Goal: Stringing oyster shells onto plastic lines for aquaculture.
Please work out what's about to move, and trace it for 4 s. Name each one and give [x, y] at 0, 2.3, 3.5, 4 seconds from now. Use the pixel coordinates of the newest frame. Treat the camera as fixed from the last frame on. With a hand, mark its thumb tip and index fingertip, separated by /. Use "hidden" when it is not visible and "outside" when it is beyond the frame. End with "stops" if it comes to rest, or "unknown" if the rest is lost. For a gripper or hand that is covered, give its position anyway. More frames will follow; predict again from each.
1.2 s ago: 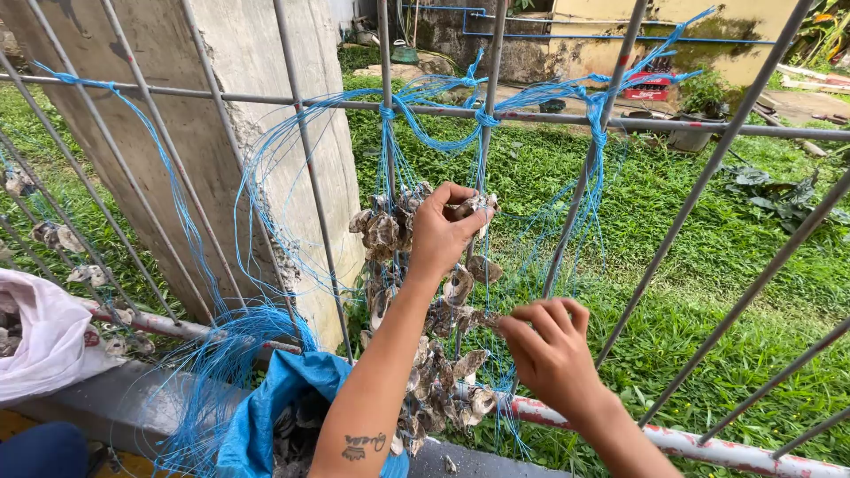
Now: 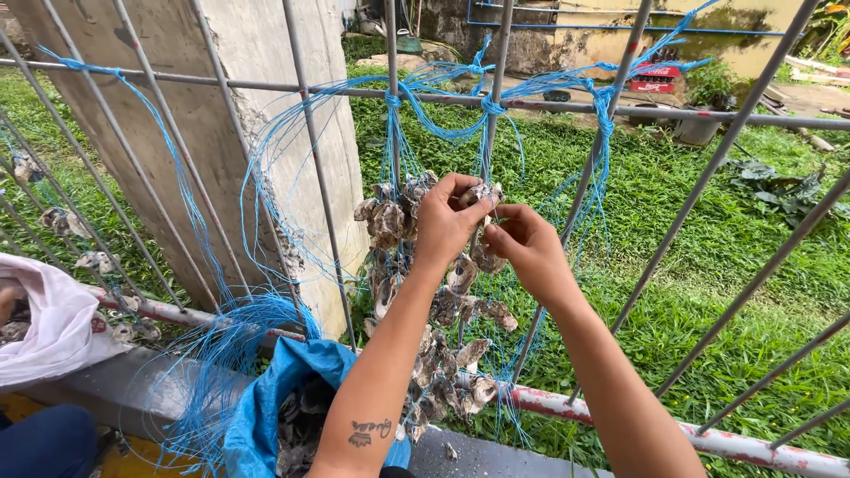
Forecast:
blue plastic line: [486, 228] [500, 311] [555, 425] [625, 321]
left hand: [492, 199]/[479, 186] [495, 236]/[460, 179] [462, 389]/[470, 396] [384, 455]/[396, 451]
right hand: [489, 229]/[489, 216] [530, 475]/[523, 466] [729, 461]/[712, 453] outside

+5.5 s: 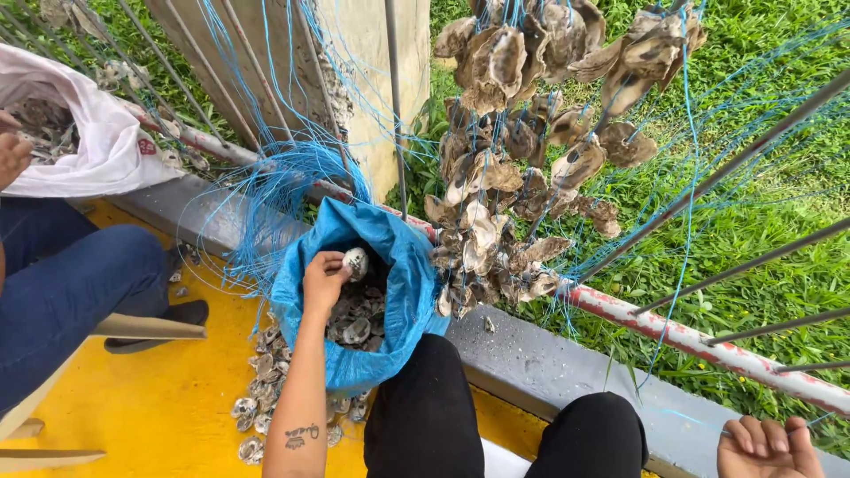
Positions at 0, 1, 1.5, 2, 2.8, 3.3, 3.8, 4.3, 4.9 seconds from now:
pale round pierced oyster shell: [355, 263] [365, 259] [372, 256] [463, 170] [749, 166] [775, 242] [730, 280] [694, 260] [557, 211]
blue plastic line: [685, 252] [683, 240] [663, 224] [601, 205] [659, 155] [636, 148] [581, 157] [586, 179] [820, 221]
left hand: [346, 267]/[338, 256] [353, 283]/[351, 279] [362, 266]/[361, 270] [443, 188]/[445, 187] [707, 220]/[708, 212] [729, 257]/[749, 237] [686, 282]/[722, 271] [711, 266]/[713, 213] [568, 222]/[564, 209]
right hand: [802, 431]/[794, 431] [787, 438]/[783, 439] [820, 440]/[811, 438] outside [804, 259]/[812, 251] [805, 248]/[803, 237] [767, 234]/[736, 214] [745, 231]/[746, 223] outside

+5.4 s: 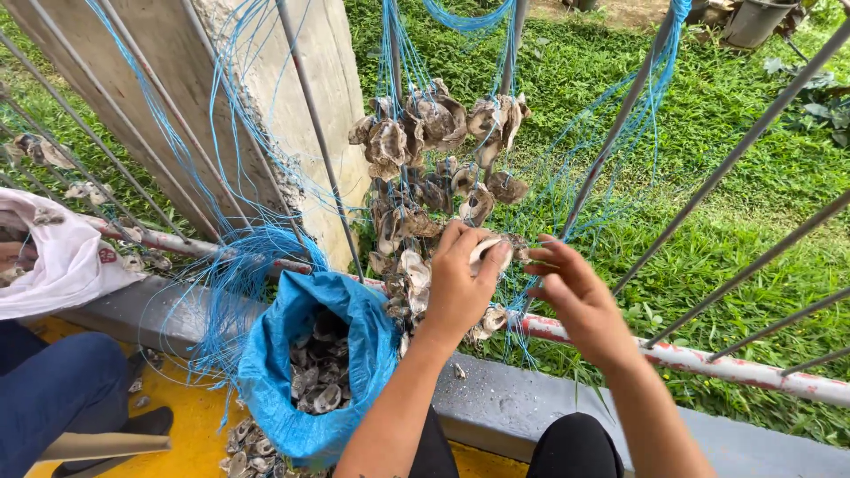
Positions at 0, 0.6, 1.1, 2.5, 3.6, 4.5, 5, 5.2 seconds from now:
pale round pierced oyster shell: [489, 252] [478, 209] [481, 209] [485, 204] [490, 214] stops
blue plastic line: [551, 246] [530, 248] [528, 253] [503, 169] [518, 180] [523, 231] [540, 236] [543, 246]
left hand: [505, 245]/[497, 242] [490, 208]/[483, 192] [484, 206]/[482, 184] [483, 209]/[487, 186] [502, 213]/[500, 190] stops
right hand: [559, 274]/[549, 243] [557, 249]/[540, 247] [536, 267]/[526, 263] [534, 175]/[509, 166] [513, 205]/[519, 196] [527, 263]/[526, 257] [557, 272]/[546, 269] [567, 279]/[542, 266]

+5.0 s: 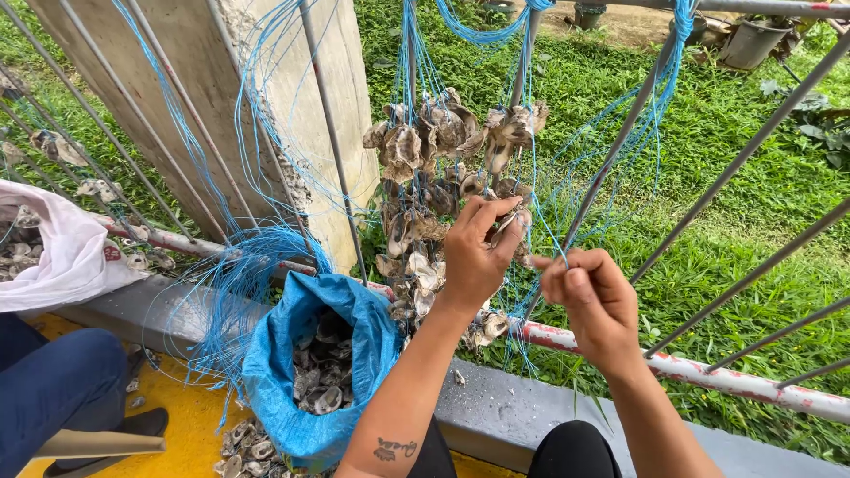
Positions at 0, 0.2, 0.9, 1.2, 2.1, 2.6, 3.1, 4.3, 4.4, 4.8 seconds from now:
pale round pierced oyster shell: [510, 224] [508, 224] [502, 228] [502, 231] [509, 239] [506, 233] [492, 201] stops
blue plastic line: [554, 243] [556, 253] [515, 288] [508, 296] [508, 304] [508, 303] [483, 287] [551, 325] [547, 273] [541, 268]
left hand: [517, 219]/[516, 200] [515, 221]/[515, 203] [511, 224]/[509, 207] [508, 224]/[508, 207] [515, 228]/[517, 214] [509, 225]/[511, 211] [471, 280]/[479, 269] [465, 353]/[464, 352] [426, 348]/[424, 347] [324, 346]/[320, 335]
right hand: [569, 278]/[559, 275] [578, 285]/[554, 272] [523, 358]/[510, 364] [514, 376]/[503, 384] [500, 425]/[489, 430] [508, 421]/[497, 423] [510, 332]/[495, 332] [716, 372]/[681, 367] [714, 368]/[690, 369] [691, 364]/[670, 366]

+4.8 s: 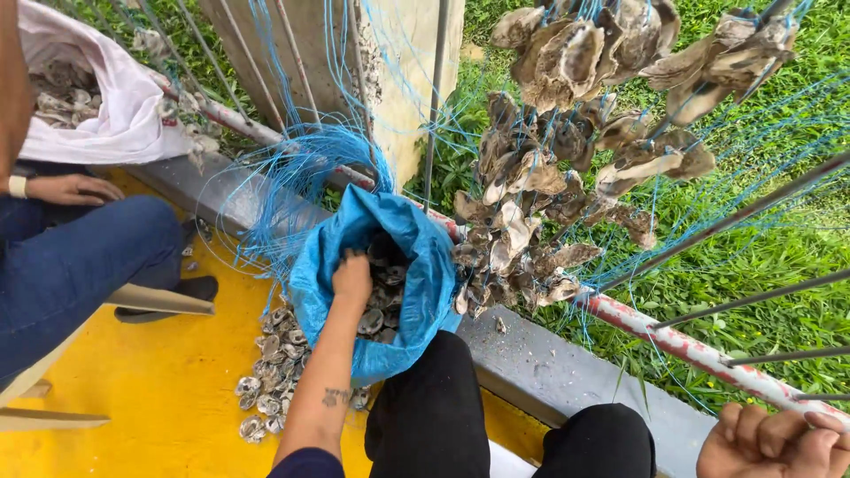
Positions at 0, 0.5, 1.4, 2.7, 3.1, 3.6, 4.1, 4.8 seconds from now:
whitish pierced oyster shell: hidden hidden [494, 282] [620, 312] [617, 313] [635, 321] [653, 347] [631, 330]
blue plastic line: [651, 259] [647, 267] [645, 309] [754, 291] [748, 291] [707, 296] [649, 269] [649, 271]
left hand: [364, 271]/[362, 259] [353, 261]/[351, 255] [469, 265]/[474, 255] [613, 322]/[596, 306] [608, 325]/[591, 309] [624, 343]/[626, 348] [648, 398]/[672, 398] [652, 363]/[650, 336]
right hand: [839, 444]/[802, 434] [825, 434]/[797, 430] [740, 414]/[730, 404] [719, 391]/[733, 396] [710, 391]/[723, 394] [676, 378]/[681, 377] [676, 384]/[687, 351] [655, 326]/[648, 324]

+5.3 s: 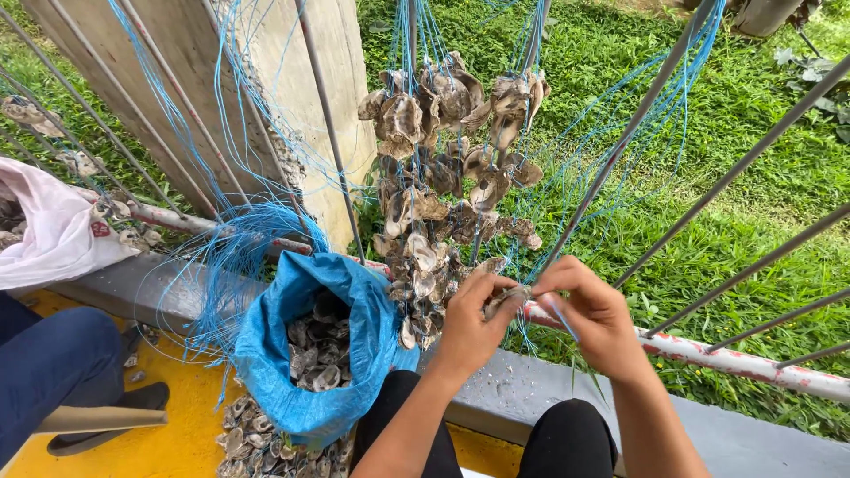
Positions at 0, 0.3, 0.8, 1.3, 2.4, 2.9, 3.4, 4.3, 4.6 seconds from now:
whitish pierced oyster shell: [506, 300] [487, 281] [476, 260] [481, 250] [491, 271] [497, 283] [496, 271] stops
blue plastic line: [555, 312] [670, 261] [585, 231] [498, 238] [508, 267] [507, 264] [502, 235] stops
left hand: [522, 300]/[514, 287] [501, 281]/[499, 278] [486, 256]/[481, 248] [489, 247]/[481, 246] [502, 271]/[495, 257] [509, 280]/[502, 275] [506, 281]/[506, 266] [505, 273]/[499, 266] [502, 271]/[496, 267]
right hand: [545, 301]/[541, 295] [685, 266]/[675, 267] [682, 241]/[687, 226] [506, 253]/[500, 241] [515, 277]/[510, 273] [520, 265]/[520, 251] [523, 253]/[511, 233] [517, 259]/[509, 244] [514, 253]/[506, 242]

